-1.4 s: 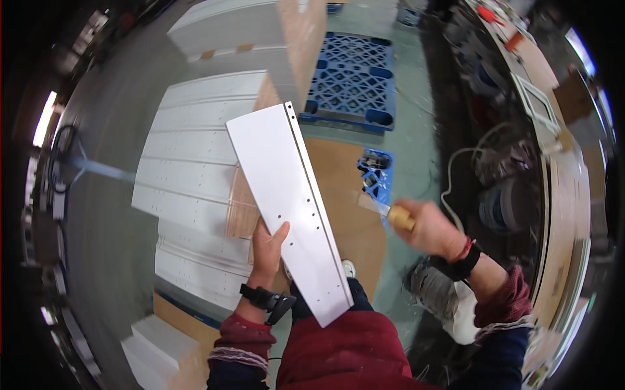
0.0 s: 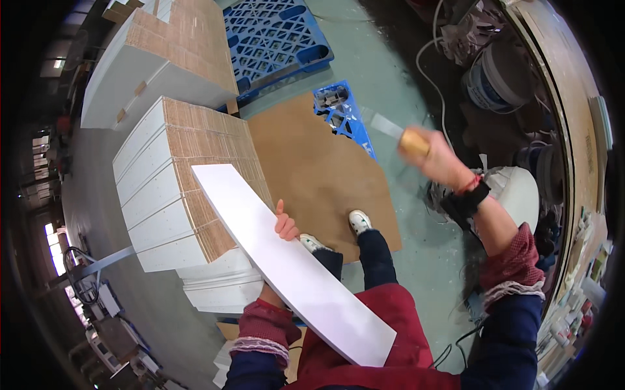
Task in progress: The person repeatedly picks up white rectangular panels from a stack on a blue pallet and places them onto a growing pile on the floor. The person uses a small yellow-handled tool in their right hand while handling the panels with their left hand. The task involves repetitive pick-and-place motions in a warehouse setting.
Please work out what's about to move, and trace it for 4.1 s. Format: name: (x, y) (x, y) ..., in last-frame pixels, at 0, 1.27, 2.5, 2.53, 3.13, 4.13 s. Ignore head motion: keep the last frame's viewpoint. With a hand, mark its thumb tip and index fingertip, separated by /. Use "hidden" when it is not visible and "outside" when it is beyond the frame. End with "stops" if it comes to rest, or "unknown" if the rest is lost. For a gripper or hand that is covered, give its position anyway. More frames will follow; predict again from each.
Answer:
yellow-handled scraper: (402, 136) (409, 234) (352, 253) (352, 254) (320, 270) (360, 325)
white drilled panel: (285, 268) (256, 306) (199, 294) stops
white drilled panel: (171, 253) (171, 253) (173, 259) (173, 259) (174, 286) (245, 256)
left hand: (267, 215)/(281, 200) (226, 325)/(239, 320) (203, 258)/(210, 261) (204, 260)/(210, 262) (198, 310)/(198, 303) (239, 309)/(248, 296)
right hand: (396, 194)/(397, 185) (412, 244)/(412, 234) (351, 262)/(354, 252) (353, 262)/(355, 252) (323, 279)/(319, 269) (376, 313)/(372, 304)

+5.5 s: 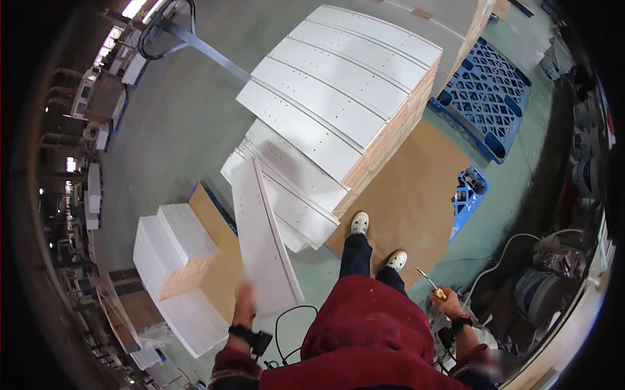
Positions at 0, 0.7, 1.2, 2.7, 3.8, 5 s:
yellow-handled scraper: (434, 287) (438, 290) (428, 296) (405, 304) (379, 293) (474, 304)
white drilled panel: (262, 232) (266, 196) (272, 180) stops
white drilled panel: (298, 129) (298, 129) (298, 129) (300, 133) (293, 224) (431, 256)
left hand: (256, 284)/(257, 271) (297, 243)/(299, 242) (306, 203)/(304, 203) (331, 172)/(315, 174) (265, 259)/(273, 246) (386, 263)/(402, 272)
right hand: (430, 297)/(433, 294) (431, 300)/(434, 297) (422, 304)/(427, 299) (402, 311)/(408, 308) (398, 297)/(400, 288) (456, 315)/(458, 311)

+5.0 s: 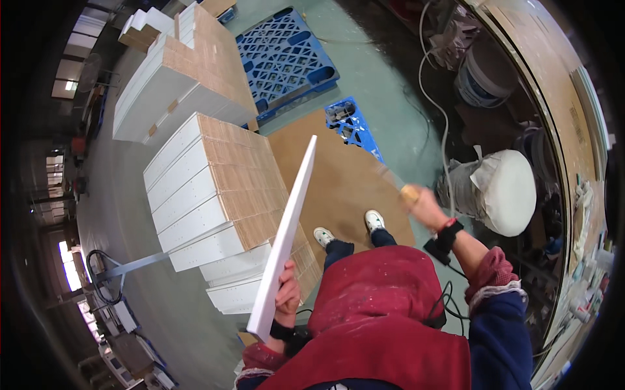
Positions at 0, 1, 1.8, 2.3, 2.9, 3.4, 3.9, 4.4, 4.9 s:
yellow-handled scraper: (402, 189) (378, 216) (366, 221) (356, 238) (363, 244) (318, 251) (342, 269) (379, 229) (400, 177)
white drilled panel: (286, 234) (217, 333) (243, 299) (228, 302) stops
white drilled panel: (205, 250) (205, 250) (205, 250) (206, 253) (210, 257) (201, 295) (258, 304) (280, 271) (276, 225)
left hand: (275, 270)/(289, 262) (247, 343)/(246, 336) (290, 299)/(289, 299) (246, 239)/(255, 240) (236, 260)/(239, 257) (221, 319)/(223, 307) (263, 344)/(272, 326) (266, 297)/(279, 286) (269, 269)/(274, 264)
right hand: (399, 216)/(400, 210) (389, 229)/(378, 211) (370, 233)/(366, 222) (360, 246)/(355, 237) (368, 252)/(363, 243) (323, 258)/(317, 249) (349, 254)/(347, 246) (385, 242)/(384, 233) (392, 209)/(394, 201)

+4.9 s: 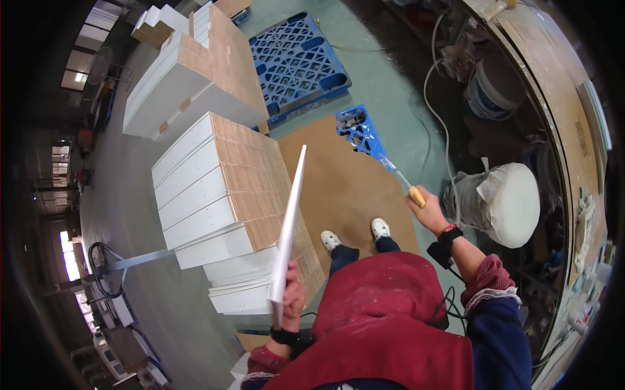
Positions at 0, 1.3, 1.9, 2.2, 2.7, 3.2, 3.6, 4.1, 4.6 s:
yellow-handled scraper: (409, 187) (393, 225) (380, 242) (375, 242) (380, 256) (389, 258) (362, 240) (337, 211) (417, 188)
white drilled panel: (289, 229) (219, 315) (204, 302) stops
white drilled panel: (213, 248) (213, 248) (213, 248) (208, 253) (212, 250) (215, 259) (202, 285) (236, 290) (303, 264)
left hand: (278, 272)/(284, 267) (281, 307)/(278, 303) (270, 297)/(267, 302) (253, 244)/(262, 242) (261, 240)/(266, 247) (248, 260)/(252, 258) (228, 303)/(227, 295) (264, 347)/(266, 327) (289, 308)/(300, 294)
right hand: (400, 218)/(402, 210) (396, 240)/(395, 230) (382, 254)/(382, 243) (375, 253)/(376, 241) (380, 264)/(383, 253) (389, 267)/(391, 257) (362, 253)/(363, 244) (347, 221)/(346, 207) (415, 226)/(415, 220)

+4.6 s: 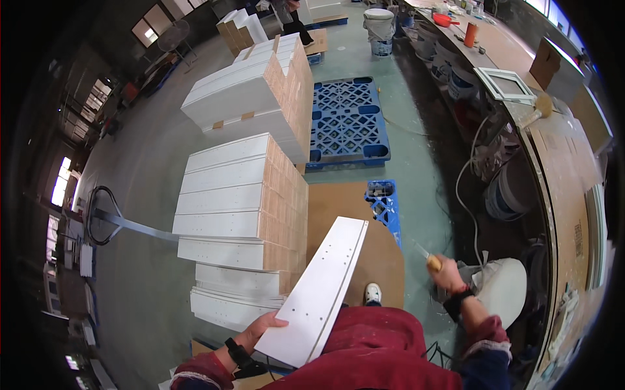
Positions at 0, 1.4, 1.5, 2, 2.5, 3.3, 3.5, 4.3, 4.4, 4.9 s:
yellow-handled scraper: (428, 256) (405, 267) (405, 259) (384, 264) (379, 275) (369, 292) (376, 292) (376, 299) stops
white drilled panel: (318, 290) (211, 320) (220, 329) (237, 318) (226, 312) stops
left hand: (288, 324)/(299, 317) (234, 348)/(230, 339) (237, 346)/(234, 340) (267, 328)/(266, 324) (263, 283)/(266, 283) (268, 264)/(269, 271) (272, 268)/(271, 274) (270, 271)/(272, 275) (269, 272)/(271, 276) (264, 272)/(264, 273)
right hand: (418, 287)/(419, 283) (408, 278)/(409, 274) (408, 271)/(409, 267) (385, 276)/(388, 274) (378, 286)/(382, 283) (369, 302)/(374, 297) (375, 302)/(379, 295) stops

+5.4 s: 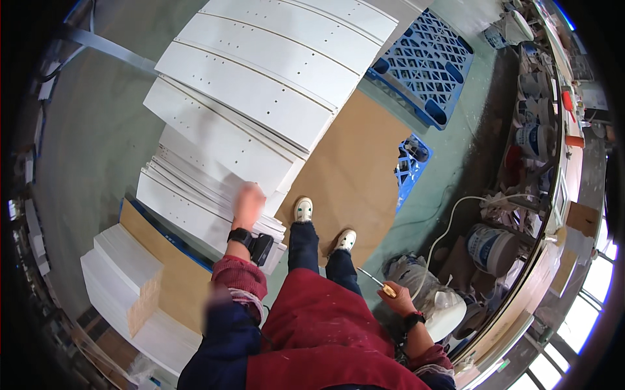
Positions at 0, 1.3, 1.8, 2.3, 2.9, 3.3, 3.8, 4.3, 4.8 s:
yellow-handled scraper: (381, 285) (458, 240) (448, 290) (449, 277) (419, 287) (444, 282) (438, 275) (419, 271) (404, 281)
white drilled panel: (215, 136) (326, 287) (412, 238) (379, 297) (214, 300) (187, 256) (199, 229) (196, 220) (196, 220)
left hand: (255, 183)/(254, 185) (270, 359)/(269, 335) (338, 293)/(355, 286) (317, 336)/(317, 310) (237, 362)/(223, 336) (219, 275)/(216, 266) (245, 251)/(247, 248) (242, 250)/(230, 247) (280, 171)/(278, 175)
right hand: (378, 293)/(384, 287) (454, 251)/(457, 244) (437, 300)/(439, 293) (434, 302)/(436, 295) (411, 295)/(411, 287) (432, 290)/(434, 283) (425, 286)/(426, 277) (409, 282)/(412, 272) (395, 290)/(401, 278)

